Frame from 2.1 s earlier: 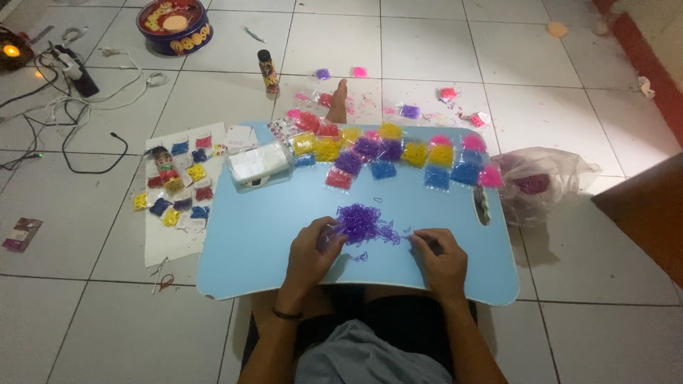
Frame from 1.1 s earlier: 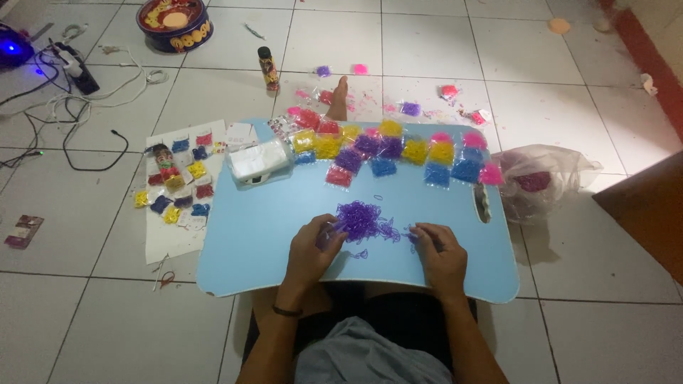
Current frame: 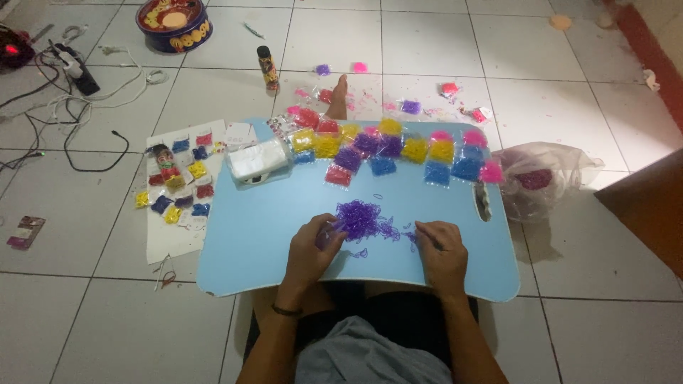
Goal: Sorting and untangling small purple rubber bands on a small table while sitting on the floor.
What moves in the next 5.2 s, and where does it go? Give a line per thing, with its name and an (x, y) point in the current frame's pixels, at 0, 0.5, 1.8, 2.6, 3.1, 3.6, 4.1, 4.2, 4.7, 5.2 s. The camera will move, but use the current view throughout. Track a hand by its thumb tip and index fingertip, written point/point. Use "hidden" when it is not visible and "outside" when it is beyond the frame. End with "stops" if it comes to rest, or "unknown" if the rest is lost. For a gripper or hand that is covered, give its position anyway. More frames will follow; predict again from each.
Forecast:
small clear bag of purple rubber bands: (333, 229) (333, 229) (336, 232) (337, 235) (339, 236) stops
left hand: (343, 234)/(336, 221) (344, 235)/(336, 221) (346, 236)/(339, 222) (350, 241)/(344, 225) (350, 244)/(345, 224) (354, 250)/(349, 227) (355, 250)/(350, 228) (354, 250)/(350, 229) (351, 245)/(348, 228) (351, 245)/(347, 226)
right hand: (421, 233)/(417, 225) (420, 230)/(418, 223) (411, 232)/(410, 224) (350, 241)/(340, 239) (352, 238)/(344, 231) (352, 244)/(339, 237) (355, 248)/(344, 242) (355, 248)/(344, 241) (346, 247)/(334, 241) (349, 244)/(338, 238)

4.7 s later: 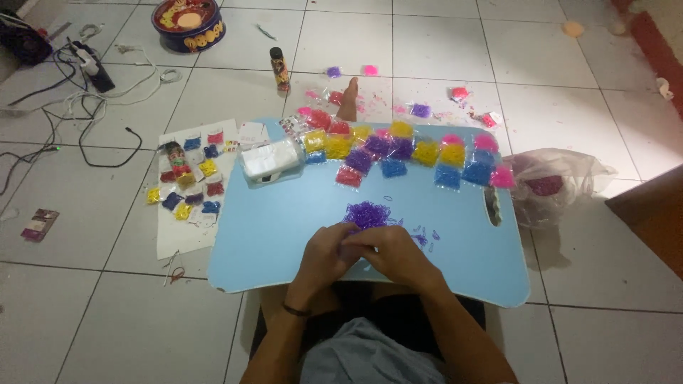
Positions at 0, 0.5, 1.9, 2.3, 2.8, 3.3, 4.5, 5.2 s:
left hand: (360, 247)/(357, 229) (360, 246)/(356, 228) (371, 270)/(360, 235) (366, 257)/(361, 234) (364, 260)/(359, 238) (367, 256)/(362, 236) (362, 246)/(355, 240) (362, 246)/(356, 241)
right hand: (355, 248)/(343, 242) (358, 246)/(347, 239) (340, 271)/(346, 267) (352, 263)/(343, 261) (350, 270)/(337, 259) (348, 275)/(343, 263) (419, 235)/(420, 228) (416, 237)/(420, 233)

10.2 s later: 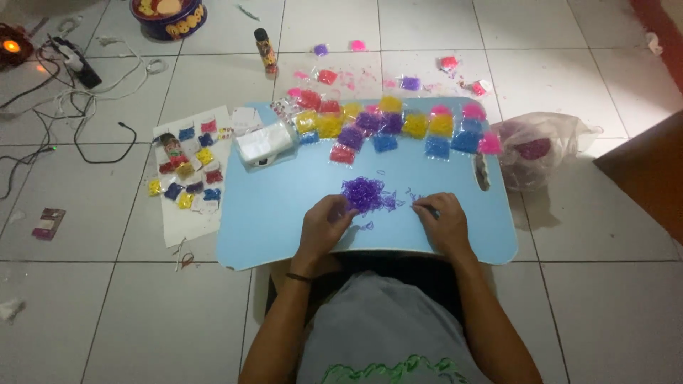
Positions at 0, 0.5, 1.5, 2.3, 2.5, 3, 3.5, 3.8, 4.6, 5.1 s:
right hand: (417, 206)/(416, 206) (421, 203)/(420, 199) (426, 204)/(425, 201) (424, 206)/(423, 202) (423, 207)/(424, 204) (394, 204)/(395, 198) (351, 223)/(342, 216) (347, 219)/(340, 214) (352, 216)/(346, 209) (400, 208)/(400, 204)

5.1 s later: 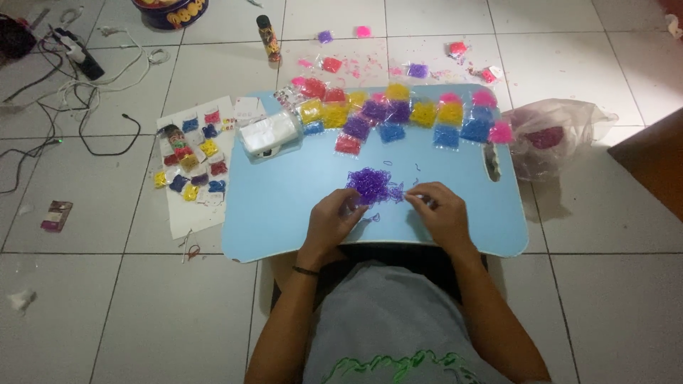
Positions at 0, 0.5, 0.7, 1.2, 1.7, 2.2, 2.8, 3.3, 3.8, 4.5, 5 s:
right hand: (407, 199)/(407, 195) (422, 197)/(425, 194) (423, 198)/(425, 196) (424, 196)/(425, 194) (414, 200)/(429, 183) (419, 198)/(422, 193) stops

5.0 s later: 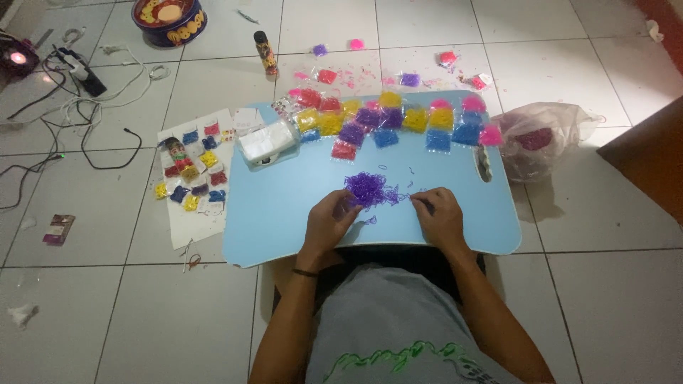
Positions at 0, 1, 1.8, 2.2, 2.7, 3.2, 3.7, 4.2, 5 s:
right hand: (417, 200)/(413, 199) (416, 201)/(413, 200) (389, 197)/(391, 194) (399, 195)/(397, 188) (394, 197)/(395, 194) (398, 195)/(395, 189) (365, 204)/(362, 200) (350, 213)/(343, 209) (347, 212)/(343, 207)

